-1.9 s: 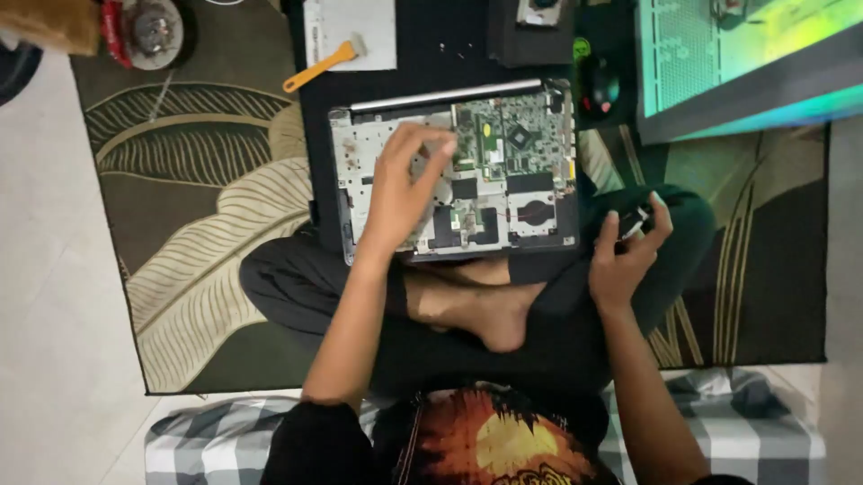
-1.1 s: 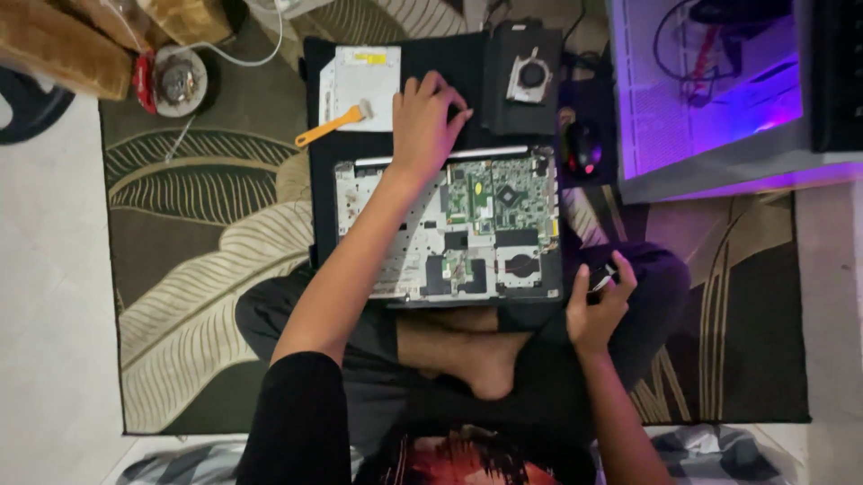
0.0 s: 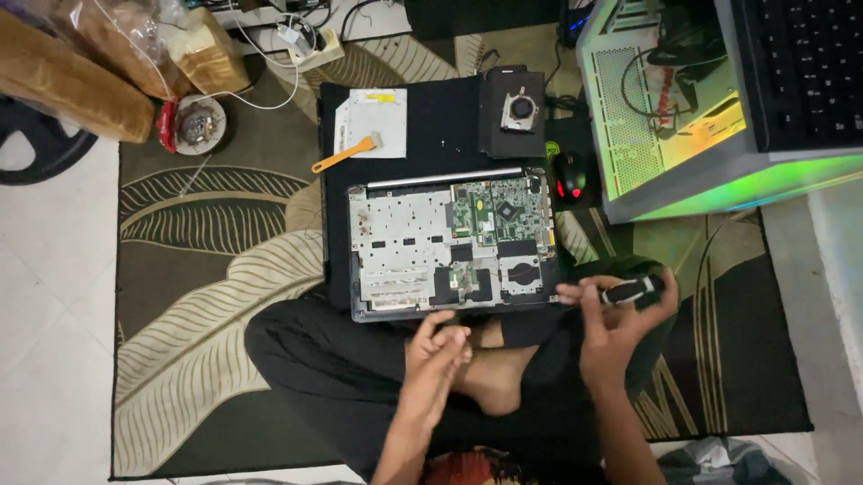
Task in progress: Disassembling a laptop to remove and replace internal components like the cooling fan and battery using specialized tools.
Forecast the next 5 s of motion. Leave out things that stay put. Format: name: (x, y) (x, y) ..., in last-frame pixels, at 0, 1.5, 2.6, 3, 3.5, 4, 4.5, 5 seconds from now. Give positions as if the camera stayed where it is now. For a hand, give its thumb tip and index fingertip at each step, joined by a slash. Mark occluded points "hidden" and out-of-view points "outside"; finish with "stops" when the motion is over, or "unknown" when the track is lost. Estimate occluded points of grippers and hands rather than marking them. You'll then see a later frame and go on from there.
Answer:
black and white screwdriver: (623, 292) (559, 338) (640, 270) (603, 251) (585, 254) (586, 253) (580, 251) (579, 247)
left hand: (459, 338)/(455, 313) (496, 336)/(491, 318) (518, 328)/(526, 328) (523, 309)/(533, 314) (525, 302)/(542, 323) stops
right hand: (587, 292)/(657, 269) (524, 332)/(589, 331) (607, 272)/(695, 265) (584, 257)/(635, 236) (570, 259)/(578, 245) (560, 260)/(593, 257) (570, 260)/(606, 233) (564, 259)/(602, 225)

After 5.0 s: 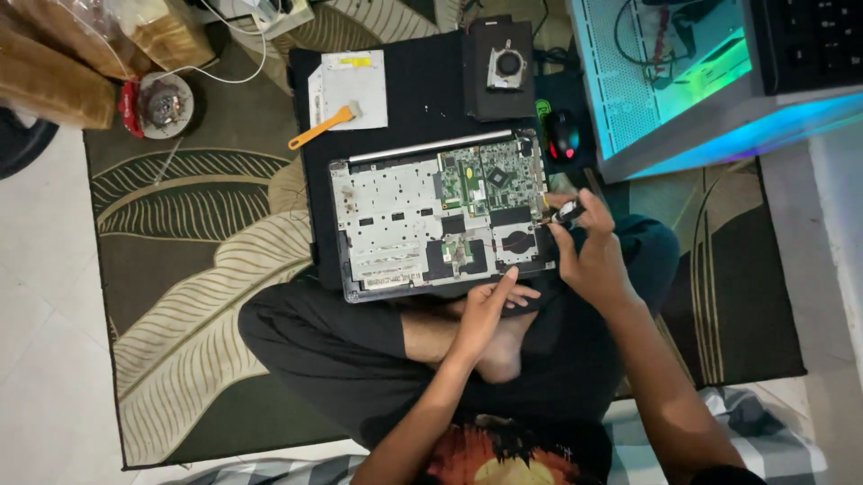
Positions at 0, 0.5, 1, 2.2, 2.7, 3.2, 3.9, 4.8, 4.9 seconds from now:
black and white screwdriver: (566, 212) (573, 220) (570, 219) (568, 214) (404, 132) (359, 147) stops
left hand: (513, 272)/(532, 293) (513, 272)/(533, 294) (514, 272)/(536, 294) (509, 289)/(523, 291) (294, 148)/(288, 131) (305, 146)/(296, 144) (407, 231)/(399, 201) (399, 230)/(388, 202) (400, 229)/(388, 201)
right hand: (552, 224)/(589, 187) (553, 224)/(596, 211) (550, 233)/(593, 202) (553, 223)/(591, 196) (454, 167)/(421, 132) (389, 149)/(382, 143) (510, 182)/(526, 179) (447, 150)/(456, 155) (439, 177)/(449, 183)

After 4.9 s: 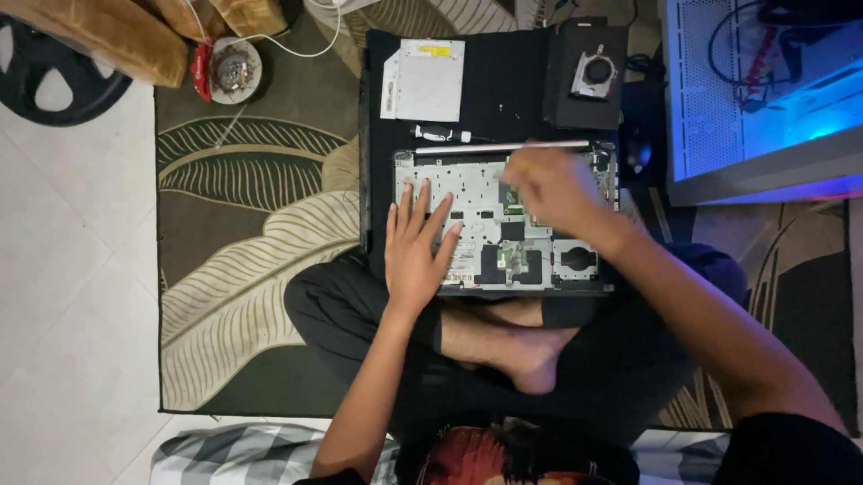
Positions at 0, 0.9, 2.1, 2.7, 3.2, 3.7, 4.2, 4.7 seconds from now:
small orange-handled brush: hidden (520, 179) (529, 166) (532, 188) (583, 205) (634, 221) (551, 192) (512, 169)
right hand: (507, 177)/(515, 184) (542, 184)/(514, 165) (516, 163)/(518, 174) (511, 194)/(519, 202) (607, 145)/(612, 158) (646, 204)/(638, 227) (528, 195)/(539, 199) (502, 176)/(505, 186)

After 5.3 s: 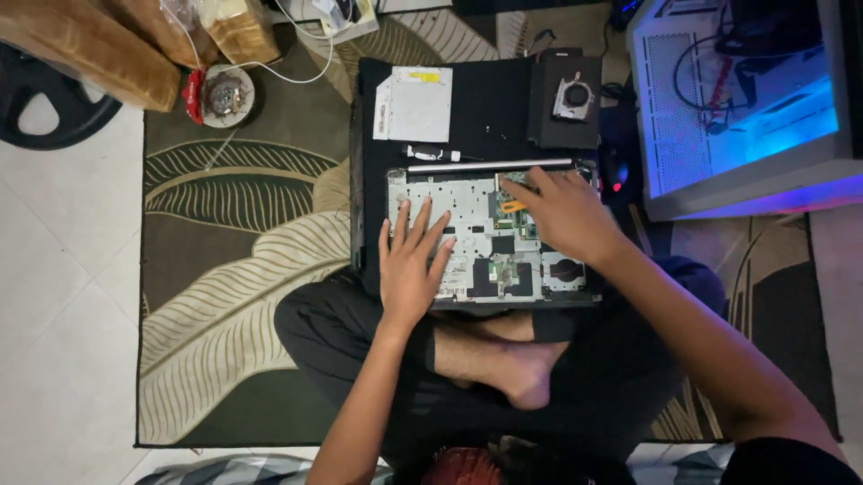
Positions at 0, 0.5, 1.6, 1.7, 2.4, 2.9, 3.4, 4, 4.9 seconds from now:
small orange-handled brush: (515, 206) (523, 212) (518, 207) (514, 206) (544, 157) (509, 210) (534, 208) (564, 205) (596, 195)
right hand: (532, 202)/(506, 185) (537, 206)/(508, 184) (535, 201)/(502, 183) (537, 200)/(501, 181) (533, 146)/(533, 158) (501, 221)/(501, 229) (570, 184)/(582, 192) (553, 205)/(564, 213) (586, 189)/(588, 204)

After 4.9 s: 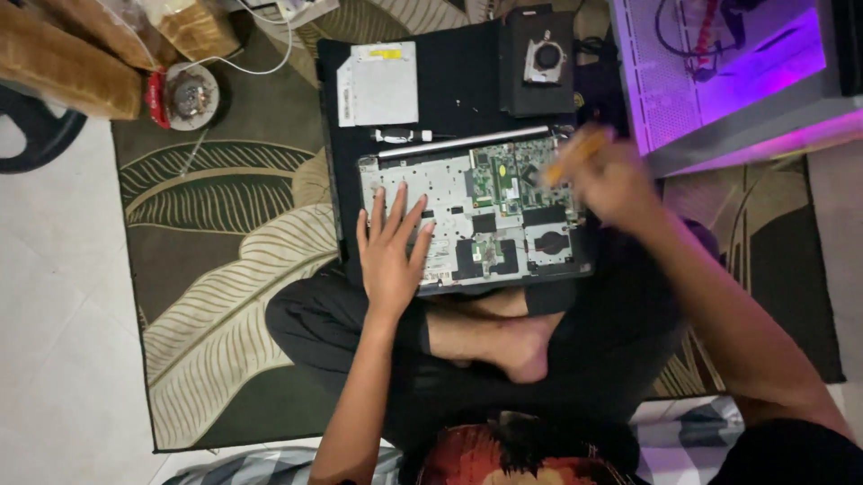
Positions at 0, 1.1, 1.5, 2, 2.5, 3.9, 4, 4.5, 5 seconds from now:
small orange-handled brush: (572, 158) (495, 174) (490, 159) (496, 180) (492, 180) (374, 140) stops
laptop cooling fan: (543, 61) (543, 61) (543, 61) (543, 61) (543, 61) (543, 61) (543, 61) (570, 78) (583, 196)
right hand: (562, 151)/(566, 167) (474, 186)/(486, 190) (479, 166)/(490, 187) (508, 179)/(479, 157) (502, 177)/(481, 160) (540, 76)/(565, 17) (539, 98)/(568, 28) (561, 116)/(608, 65) (587, 209)/(603, 187)

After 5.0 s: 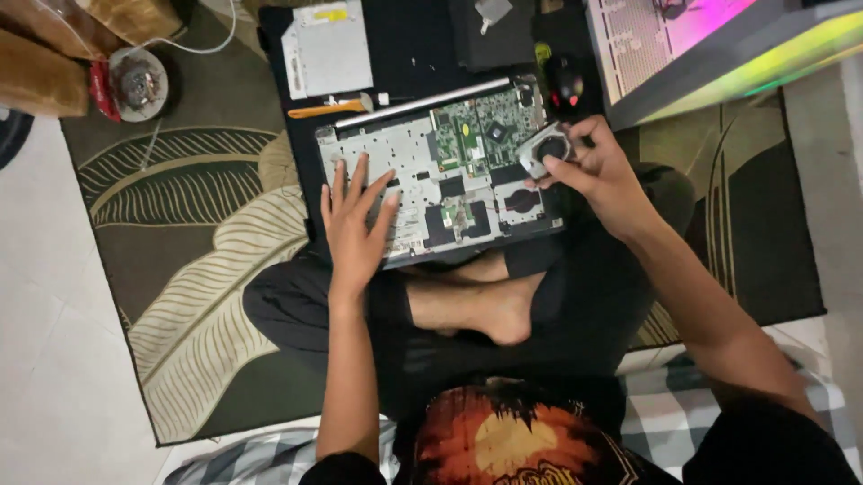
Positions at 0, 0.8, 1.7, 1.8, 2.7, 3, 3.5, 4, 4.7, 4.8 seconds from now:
small orange-handled brush: (330, 108) (330, 108) (330, 108) (330, 108) (330, 108) (330, 108) (330, 108) (319, 102) (473, 203) (458, 245)
laptop cooling fan: (546, 151) (527, 187) (518, 207) (518, 207) (516, 208) (513, 209) (460, 197) (363, 217) (407, 220) (419, 215)
left hand: (395, 194)/(397, 171) (540, 279)/(545, 247) (538, 298)/(546, 271) (536, 298)/(546, 271) (527, 293)/(535, 263) (484, 258)/(496, 236) (426, 206)/(424, 169) (348, 212)/(366, 186) (366, 221)/(409, 188) (391, 214)/(424, 180)
right hand: (554, 164)/(570, 139) (528, 189)/(537, 152) (517, 204)/(513, 183) (517, 203)/(513, 184) (518, 204)/(514, 183) (533, 202)/(529, 173) (464, 195)/(467, 172) (338, 101)/(332, 93) (446, 208)/(446, 208) (426, 251)/(433, 250)

